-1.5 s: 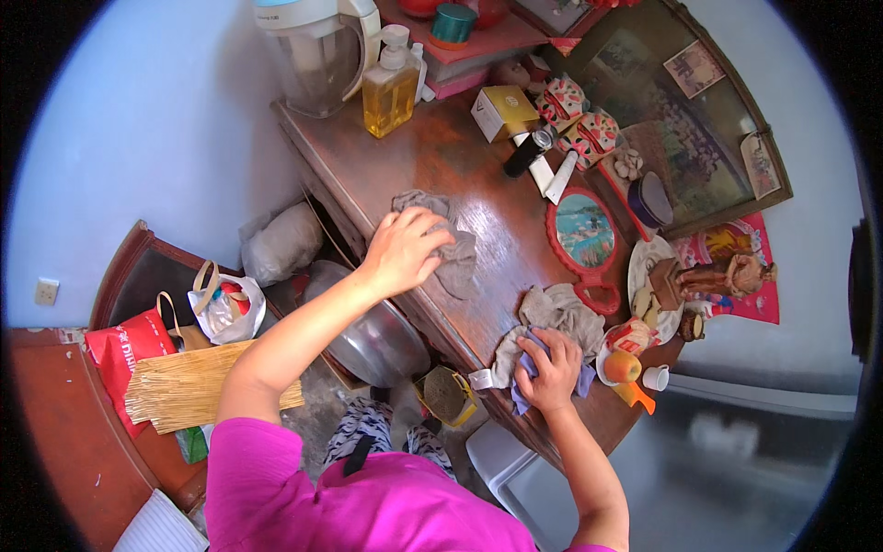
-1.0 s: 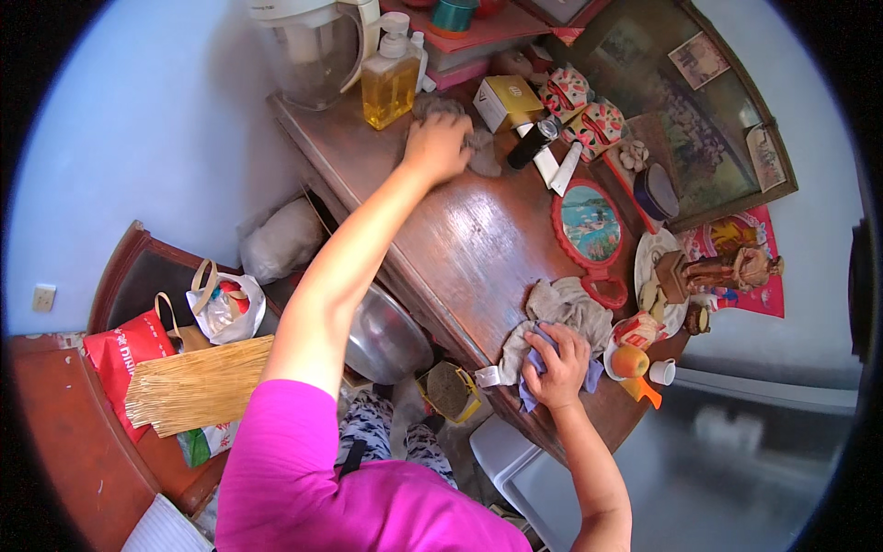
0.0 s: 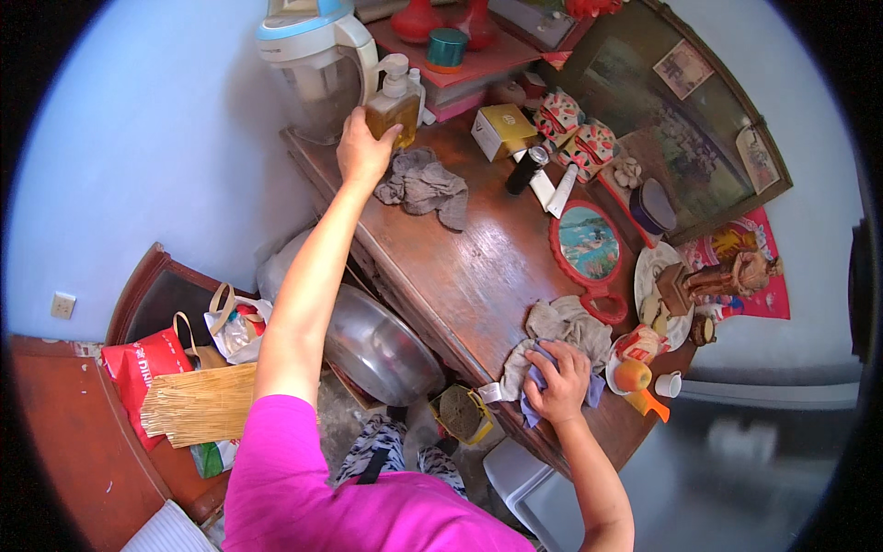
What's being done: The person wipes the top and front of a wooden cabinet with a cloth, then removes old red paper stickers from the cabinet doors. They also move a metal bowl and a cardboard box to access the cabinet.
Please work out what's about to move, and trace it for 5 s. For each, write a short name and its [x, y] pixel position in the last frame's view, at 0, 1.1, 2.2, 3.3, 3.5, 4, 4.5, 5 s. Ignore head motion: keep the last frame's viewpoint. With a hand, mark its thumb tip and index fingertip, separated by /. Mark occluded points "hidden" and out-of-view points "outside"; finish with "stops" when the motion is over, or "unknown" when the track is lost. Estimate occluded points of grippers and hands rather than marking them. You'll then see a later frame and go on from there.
gray wiping cloth: [425, 186] [435, 183] [388, 204] [425, 177] [472, 294] [357, 155] [467, 347] [315, 154]
pump bottle of yellow liquid: [393, 110] [481, 130] stops
left hand: [398, 127]/[367, 110] [434, 197]/[441, 167] [373, 214]/[386, 185] [452, 210]/[442, 176] [471, 336]/[487, 307] [360, 169]/[357, 143] [461, 376]/[478, 353] [323, 166]/[298, 151]

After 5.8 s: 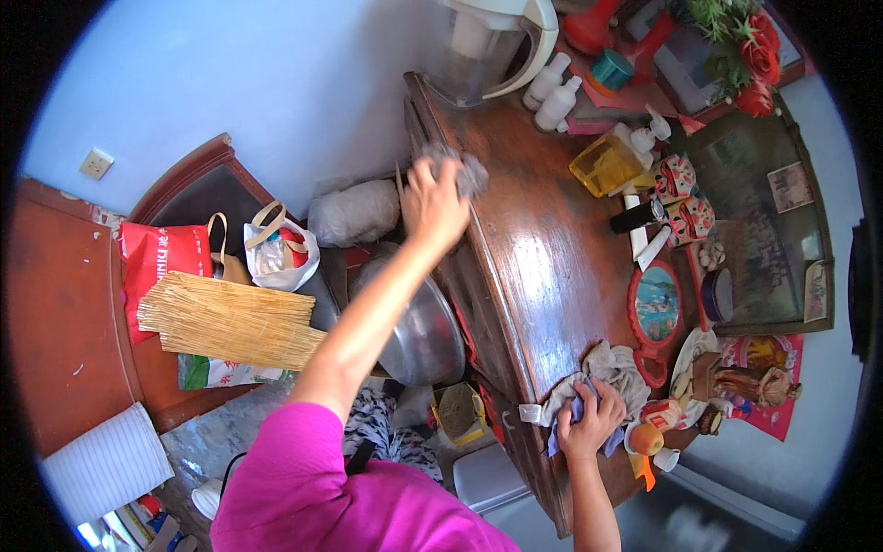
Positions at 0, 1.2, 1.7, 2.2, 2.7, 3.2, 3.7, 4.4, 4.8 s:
gray wiping cloth: [458, 171] [421, 83] [487, 300] [442, 158] [417, 121] [382, 164] [425, 164] [410, 142] [448, 246]
left hand: [460, 198]/[456, 167] [419, 92]/[410, 70] [528, 339]/[512, 307] [446, 166]/[427, 146] [425, 139]/[418, 115] [360, 147]/[374, 136] [450, 174]/[440, 163] [428, 151]/[423, 157] [454, 251]/[451, 249]
right hand: [571, 406]/[581, 388] [574, 412]/[581, 393] [575, 404]/[584, 385] [582, 410]/[590, 392] [581, 414]/[591, 396] [585, 416]/[594, 397] stops

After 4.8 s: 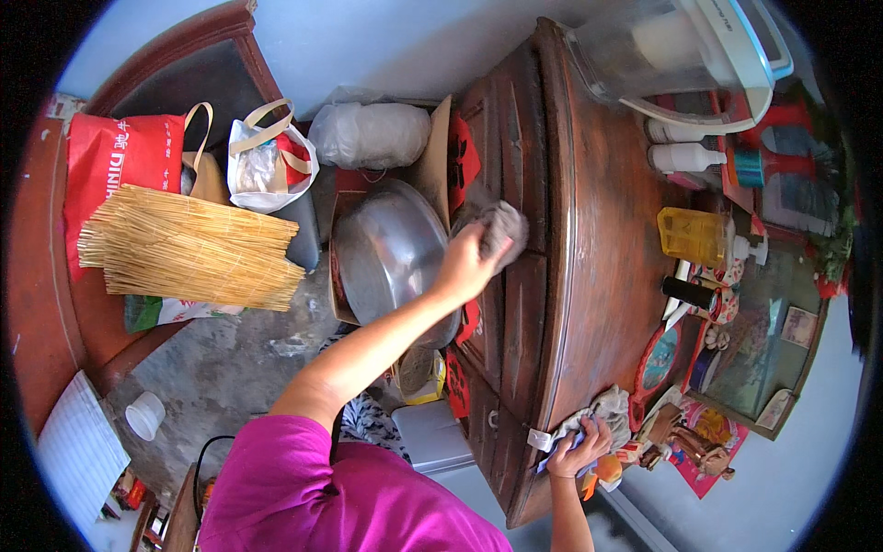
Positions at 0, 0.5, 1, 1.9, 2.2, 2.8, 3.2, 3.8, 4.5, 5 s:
gray wiping cloth: [499, 230] [506, 94] [485, 144] [471, 185] [475, 73] [473, 203] [466, 89] [472, 223] [516, 49] [508, 134]
left hand: [507, 242]/[498, 233] [528, 128]/[513, 112] [504, 150]/[493, 134] [482, 200]/[467, 170] [483, 93]/[479, 81] [467, 204]/[473, 193] [490, 102]/[480, 103] [476, 243]/[473, 227] [511, 56]/[504, 50] [513, 160]/[509, 146]

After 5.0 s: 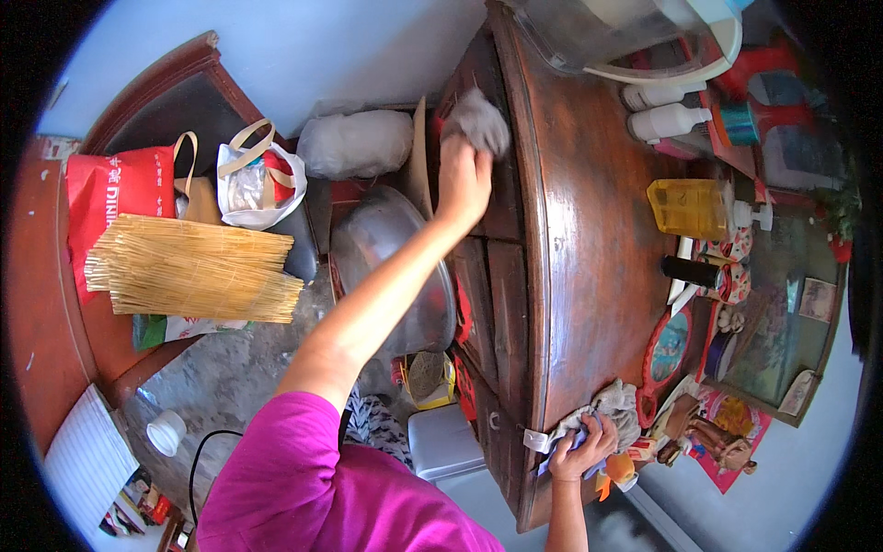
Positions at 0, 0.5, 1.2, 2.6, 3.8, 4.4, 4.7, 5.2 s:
gray wiping cloth: [477, 124] [474, 173] [505, 365] [475, 244] [501, 334] [490, 300] [505, 263] [484, 326]
left hand: [486, 151]/[480, 136] [484, 174]/[482, 161] [510, 390]/[510, 371] [496, 278]/[489, 247] [512, 366]/[508, 348] [500, 319]/[491, 282] [514, 290]/[501, 262] [485, 329]/[485, 313]

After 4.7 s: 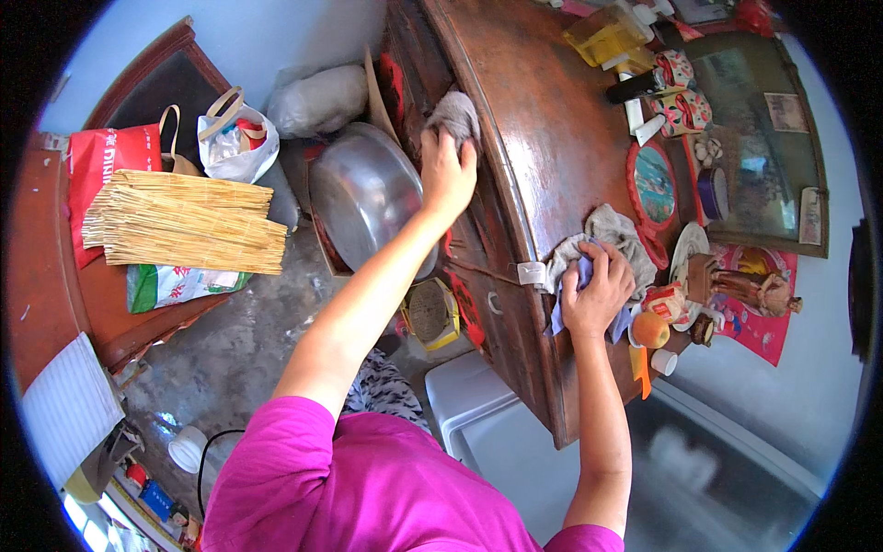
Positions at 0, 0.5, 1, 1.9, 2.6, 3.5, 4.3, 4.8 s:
gray wiping cloth: [454, 121] [453, 192] [481, 246] [493, 305] [465, 2] [503, 391] [557, 308] [532, 119]
purple cloth: [581, 290] [581, 290] [581, 290] [581, 290] [570, 315] [604, 312] [605, 231] [599, 233]
beige cloth with tag: [611, 236] [611, 236] [611, 236] [611, 236] [599, 252] [604, 261] [635, 229] [629, 229]
left hand: [470, 143]/[451, 123] [455, 194]/[451, 180] [489, 259]/[481, 232] [484, 319]/[492, 293] [456, 19]/[467, 3] [483, 371]/[510, 379] [536, 334]/[552, 336] [516, 120]/[532, 113]

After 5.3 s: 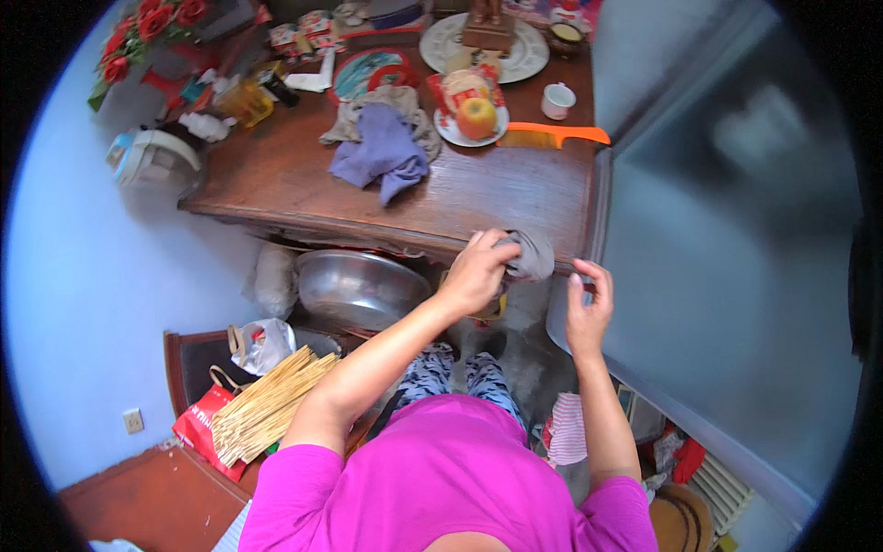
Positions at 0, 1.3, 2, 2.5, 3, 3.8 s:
gray wiping cloth: [526, 255] [422, 212] [406, 216] [562, 204] [550, 247] [532, 222]
purple cloth: [379, 153] [353, 144] [351, 145] [353, 152] [355, 147] [358, 142]
left hand: [496, 267]/[514, 250] [363, 172]/[367, 165] [355, 169]/[360, 164] [358, 173]/[364, 168] [359, 171]/[364, 165] [365, 169]/[369, 164]
right hand: [578, 278]/[579, 266] [446, 238]/[419, 208] [422, 246]/[390, 229] [589, 230]/[577, 187] [567, 276]/[551, 244] [547, 244]/[530, 219]

